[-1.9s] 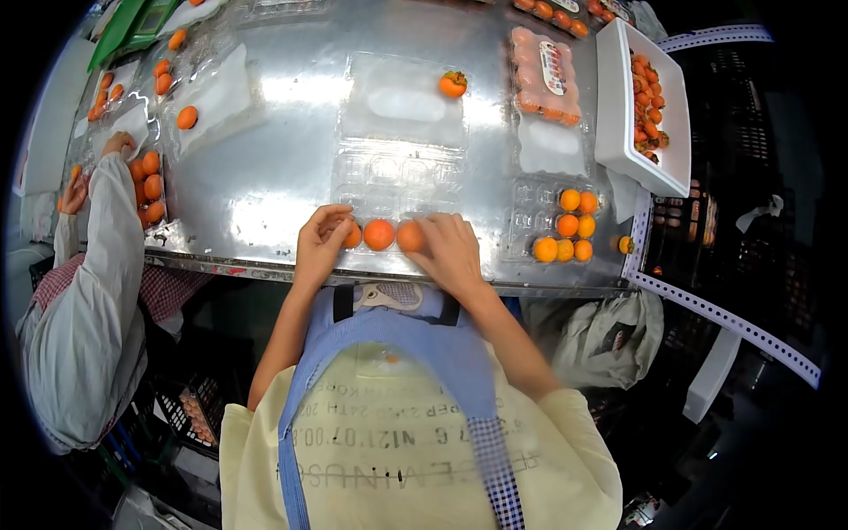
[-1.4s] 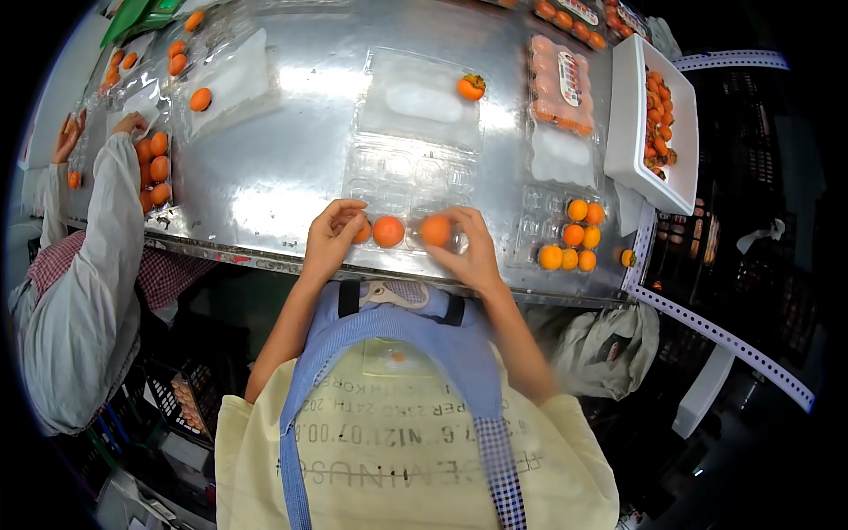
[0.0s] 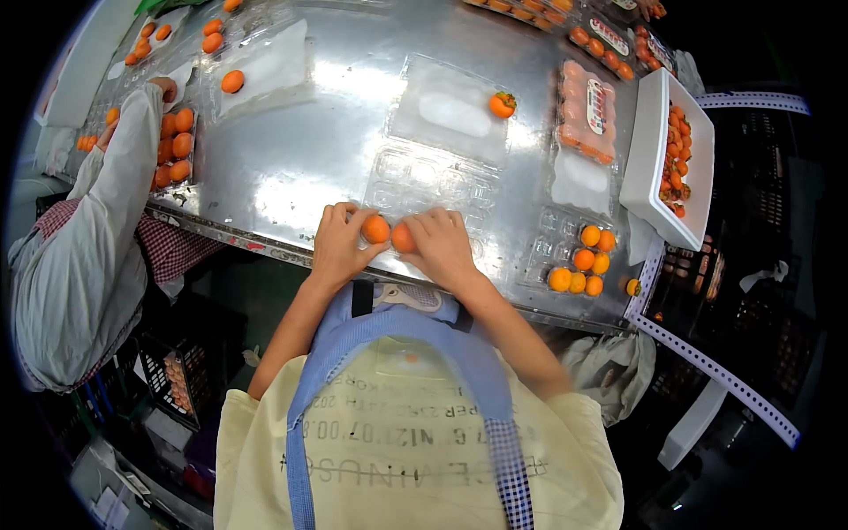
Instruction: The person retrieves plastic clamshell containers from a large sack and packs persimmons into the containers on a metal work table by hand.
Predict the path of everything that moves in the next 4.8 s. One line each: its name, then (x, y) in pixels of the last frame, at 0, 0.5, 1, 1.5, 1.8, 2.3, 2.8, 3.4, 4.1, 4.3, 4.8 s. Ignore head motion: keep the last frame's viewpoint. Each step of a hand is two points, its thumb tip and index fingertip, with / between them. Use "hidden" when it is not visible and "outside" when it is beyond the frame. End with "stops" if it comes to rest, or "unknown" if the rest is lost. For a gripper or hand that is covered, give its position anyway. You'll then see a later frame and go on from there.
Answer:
orange persimmon: (375, 229) (373, 228) (400, 214) (425, 207) (431, 216) (425, 215) (429, 229) (456, 246) (502, 247) (505, 253) (495, 254)
orange persimmon: (404, 237) (413, 233) (471, 207) (463, 216) (464, 233) (698, 178) hidden hidden hidden hidden hidden
left hand: (382, 245)/(375, 212) (379, 238)/(374, 212) (384, 212)/(409, 189) (430, 230)/(426, 184) (436, 239)/(435, 195) (429, 239)/(432, 198) (431, 248)/(440, 210) (425, 255)/(444, 224) (425, 248)/(441, 228) stops
right hand: (408, 259)/(407, 222) (416, 249)/(424, 216) (491, 204)/(461, 193) (488, 207)/(459, 200) (473, 213)/(459, 217) (713, 213)/(695, 175) (431, 244)/(446, 208) (453, 263)/(472, 234) (516, 248)/(504, 232) (531, 245)/(508, 237) (516, 245)/(506, 237)

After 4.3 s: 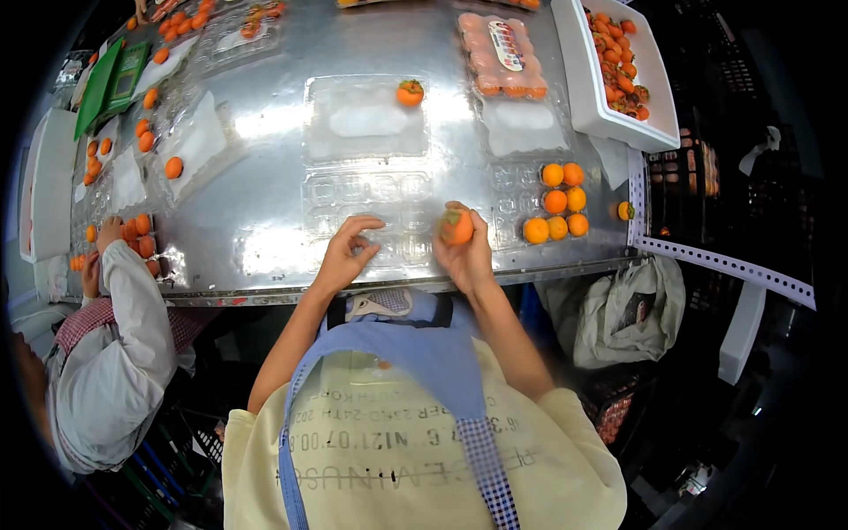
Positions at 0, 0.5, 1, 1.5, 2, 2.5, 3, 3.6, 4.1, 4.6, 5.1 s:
orange persimmon: (456, 227) (443, 231) (453, 241) (445, 225) (446, 229) (437, 222) (431, 225) (445, 223) (445, 237) (444, 242) (438, 223)
right hand: (473, 209)/(447, 210) (454, 215)/(444, 211) (461, 217)/(448, 227) (457, 222)/(442, 196) (458, 219)/(435, 215) (428, 229)/(433, 200) (416, 239)/(435, 208) (443, 222)/(437, 207) (423, 237)/(434, 225) (452, 219)/(435, 225) (428, 234)/(437, 199)

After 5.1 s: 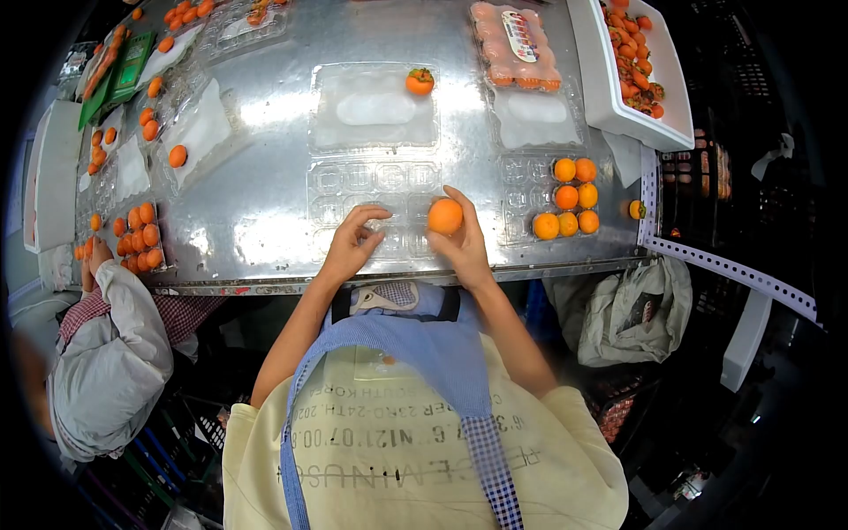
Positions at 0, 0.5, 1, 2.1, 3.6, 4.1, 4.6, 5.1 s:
orange persimmon: (445, 216) (460, 213) (471, 207) (454, 224) hidden hidden hidden hidden
orange persimmon with green calyx: (420, 82) (420, 82) (420, 82) (420, 82) (420, 82) (411, 103) (469, 108) (507, 170)
clear plastic clamshell container: (375, 154) (375, 154) (375, 154) (375, 154) (375, 154) (363, 166) (389, 175) (367, 189)
left hand: (382, 236)/(390, 216) (383, 235)/(389, 216) (381, 236)/(389, 216) (383, 235)/(389, 216) (393, 230)/(394, 206) (323, 145)/(302, 115) (347, 136)/(321, 134) (330, 157)/(318, 155)
right hand: (435, 227)/(445, 191) (478, 213)/(448, 197) (491, 201)/(452, 200) (476, 203)/(447, 197) (461, 87)/(467, 62) (407, 109)/(407, 85) (492, 100)/(466, 93) (530, 163)/(510, 152)

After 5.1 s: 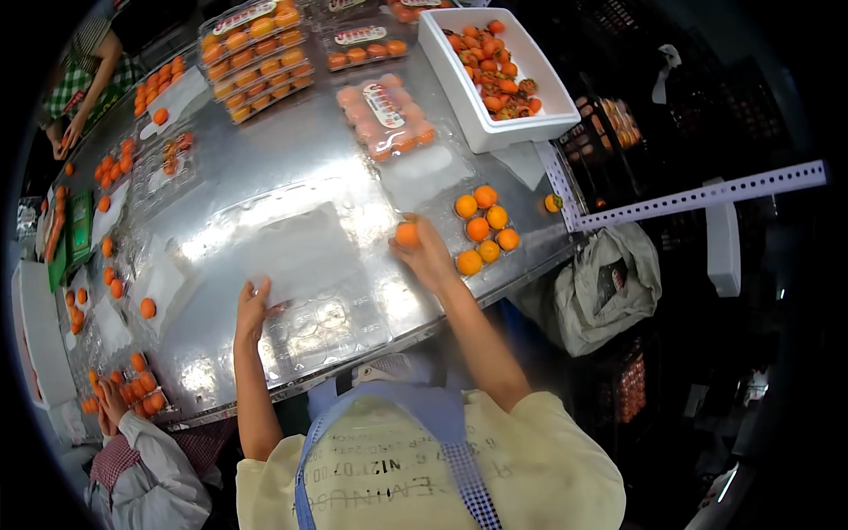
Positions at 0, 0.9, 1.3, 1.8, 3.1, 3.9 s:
orange persimmon with green calyx: (408, 235) (478, 248) (458, 236) (455, 240) (506, 273) hidden
clear plastic clamshell container: (310, 291) (303, 295) (301, 292) (301, 292) (513, 400) (618, 343)
left hand: (267, 279)/(259, 279) (266, 300)/(265, 299) (265, 300)/(264, 295) (264, 300)/(263, 300) (498, 376)/(493, 358) (635, 310)/(624, 286)
right hand: (421, 221)/(403, 219) (462, 265)/(483, 239) (453, 249)/(460, 224) (459, 248)/(456, 233) (574, 411)/(572, 408) (640, 366)/(637, 362)

